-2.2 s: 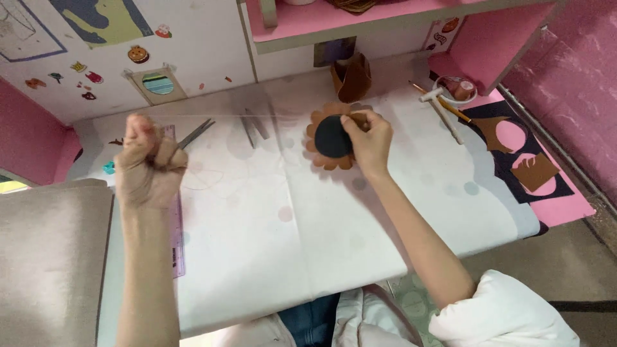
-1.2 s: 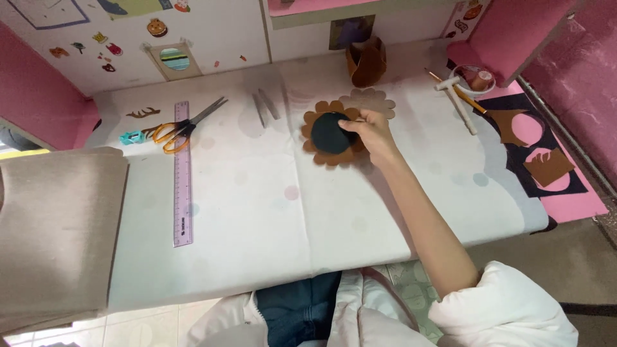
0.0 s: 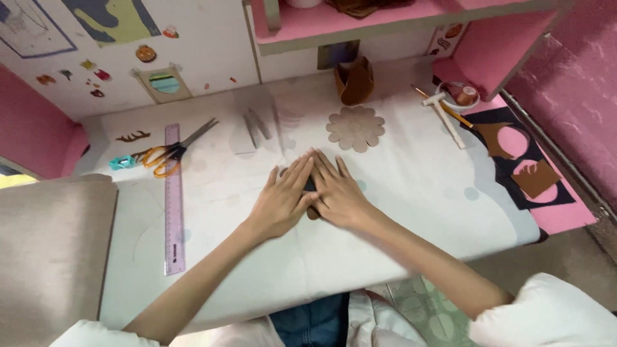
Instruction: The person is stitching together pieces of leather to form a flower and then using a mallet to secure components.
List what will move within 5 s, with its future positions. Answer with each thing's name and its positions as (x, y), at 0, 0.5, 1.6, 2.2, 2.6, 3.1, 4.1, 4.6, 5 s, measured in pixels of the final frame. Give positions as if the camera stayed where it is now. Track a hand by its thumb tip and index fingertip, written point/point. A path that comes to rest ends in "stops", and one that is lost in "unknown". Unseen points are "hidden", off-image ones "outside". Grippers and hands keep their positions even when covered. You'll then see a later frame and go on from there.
needle with thin tan thread: (243, 152) (243, 152) (238, 147) (241, 146) (234, 142) stops
left hand: (319, 196)/(313, 160) (355, 249)/(335, 196) (254, 162)/(259, 163) (214, 137)/(212, 141) (329, 192)/(312, 152) (336, 207)/(319, 168) (259, 135)/(261, 110) (283, 152)/(284, 120) (280, 148)/(280, 116)
right hand: (307, 196)/(306, 161) (341, 200)/(330, 168) (299, 187)/(288, 170) (309, 185)/(303, 183) (324, 166)/(324, 160) (323, 167)/(323, 168) (438, 121)/(457, 108) (347, 136)/(363, 111) (382, 146)/(363, 125)

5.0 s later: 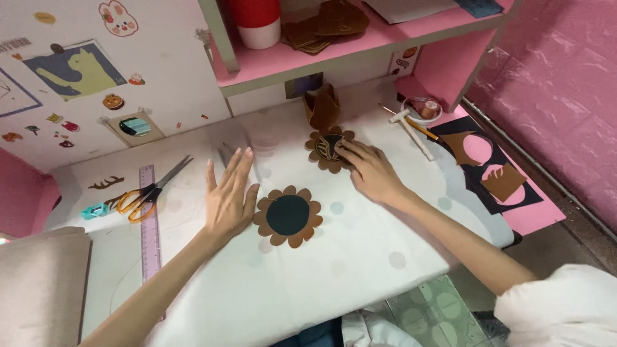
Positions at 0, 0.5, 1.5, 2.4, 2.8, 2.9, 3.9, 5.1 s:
brown leather flower with plain dark center: (288, 216) (288, 216) (288, 216) (288, 216) (284, 217) (281, 217) (279, 222) (275, 223)
small white mallet: (413, 134) (413, 134) (429, 127) (341, 153) (301, 163) (294, 162) (282, 155) (280, 176)
metal leather punch: (229, 151) (229, 151) (229, 151) (180, 143) (168, 141) (175, 140) (239, 191) (243, 194)
left hand: (256, 184)/(252, 153) (251, 181)/(252, 169) (196, 175)/(198, 165) (183, 152)/(185, 153) (187, 151)/(185, 148) (183, 150)/(181, 149) (250, 199)/(253, 199) (251, 202)/(252, 203)
right hand: (356, 169)/(336, 151) (391, 165)/(384, 164) (453, 120)/(451, 144) (337, 193)/(352, 189) (299, 214)/(315, 198) (295, 214)/(311, 195) (280, 206)/(299, 189) (292, 182)/(308, 185)

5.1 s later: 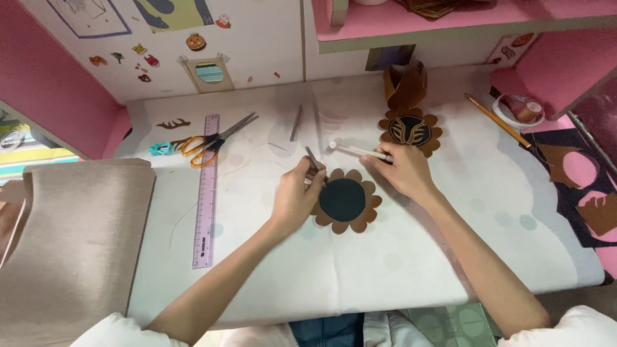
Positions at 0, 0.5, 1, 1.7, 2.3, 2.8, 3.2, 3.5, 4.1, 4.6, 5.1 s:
small white mallet: (357, 151) (361, 144) (361, 138) (355, 139) (353, 141) (353, 142) (366, 153) (367, 158) (392, 116) (381, 132) (363, 160)
metal leather punch: (315, 163) (314, 162) (316, 163) (318, 163) (317, 160) (318, 161) (326, 164) (332, 166) stops
left hand: (321, 173)/(321, 173) (321, 173)/(320, 173) (321, 174)/(320, 174) (323, 170)/(323, 175) (323, 168)/(323, 172) (323, 169)/(323, 173) (330, 173)/(326, 177) (330, 179)/(325, 178) (336, 178)/(330, 178) stops
right hand: (366, 161)/(381, 168) (367, 154)/(376, 169) (373, 147)/(379, 170) (348, 185)/(379, 174) (349, 186)/(378, 175) (350, 186)/(379, 176) (381, 161)/(391, 180) (384, 168)/(396, 187) (413, 154)/(410, 176) (414, 175)/(422, 182) (399, 188)/(409, 193)

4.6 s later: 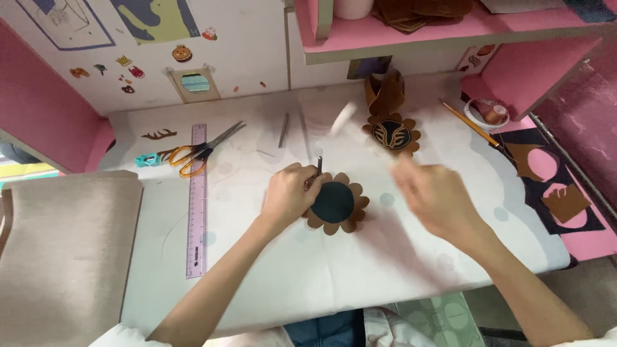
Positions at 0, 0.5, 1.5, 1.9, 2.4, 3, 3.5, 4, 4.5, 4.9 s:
small white mallet: (364, 135) (348, 162) (420, 95) (353, 167) (392, 118) (352, 165) (366, 134) (396, 114) (368, 139) (358, 148)
right hand: (396, 174)/(404, 180) (383, 187)/(392, 191) (430, 144)/(444, 165) (387, 183)/(401, 194) (401, 166)/(415, 175) (390, 181)/(400, 189) (392, 175)/(404, 178) (403, 161)/(417, 166) (403, 174)/(415, 177) (392, 175)/(404, 171)

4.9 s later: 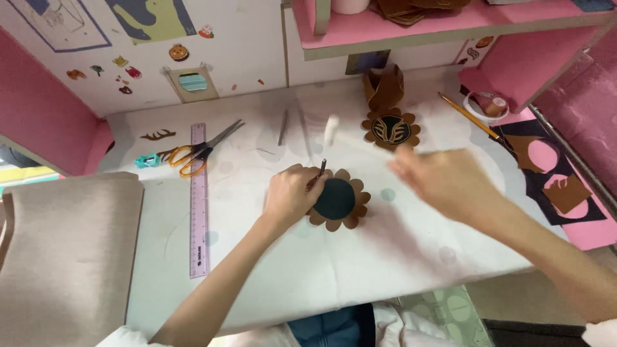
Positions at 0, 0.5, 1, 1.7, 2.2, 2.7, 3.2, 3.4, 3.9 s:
small white mallet: (359, 144) (361, 149) (360, 163) (399, 129) (375, 107) (364, 118) (403, 77) (347, 121) (341, 159)
metal leather punch: (322, 171) (320, 171) (321, 171) (294, 155) (311, 164) stops
left hand: (324, 179)/(318, 178) (323, 173)/(306, 194) (321, 177)/(310, 192) (303, 161)/(306, 167) (312, 175)/(307, 179) (314, 175)/(309, 174) (311, 176)/(307, 177) (311, 177)/(307, 177) (309, 174)/(300, 184)
right hand: (394, 170)/(405, 166) (399, 171)/(415, 173) (386, 183)/(403, 178) (419, 154)/(427, 182) (400, 132)/(404, 173) (384, 158)/(399, 167) (400, 132)/(413, 150) (380, 154)/(394, 155) (374, 180)/(391, 173)

